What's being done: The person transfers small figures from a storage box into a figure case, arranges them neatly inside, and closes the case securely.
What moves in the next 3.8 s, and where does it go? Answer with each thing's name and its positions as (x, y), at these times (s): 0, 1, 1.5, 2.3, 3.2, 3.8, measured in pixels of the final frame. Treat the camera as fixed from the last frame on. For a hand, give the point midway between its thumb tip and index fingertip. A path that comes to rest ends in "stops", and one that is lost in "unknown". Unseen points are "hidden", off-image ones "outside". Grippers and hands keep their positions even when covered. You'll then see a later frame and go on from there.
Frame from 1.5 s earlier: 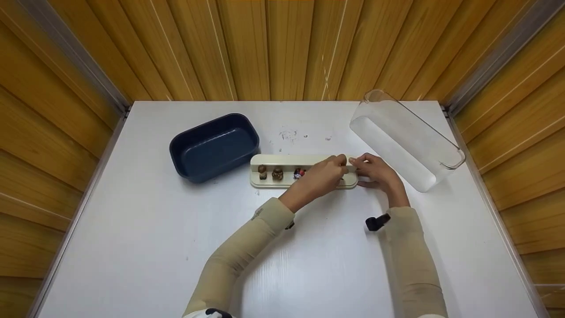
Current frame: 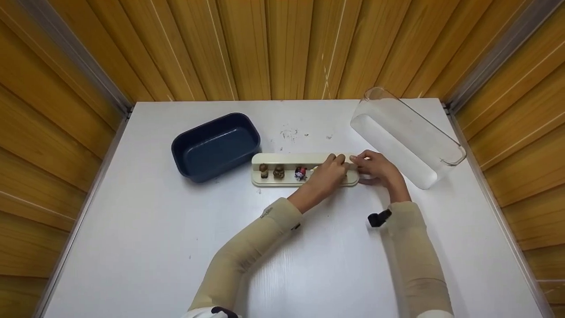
cream figure case base: (305, 170) (310, 170) (326, 172) stops
small purple figure: hidden (350, 174) (361, 175) stops
left hand: (350, 170) (357, 173) (302, 164) (281, 160) stops
right hand: (357, 164) (362, 165) (374, 166) (377, 166) (409, 106) (395, 118)

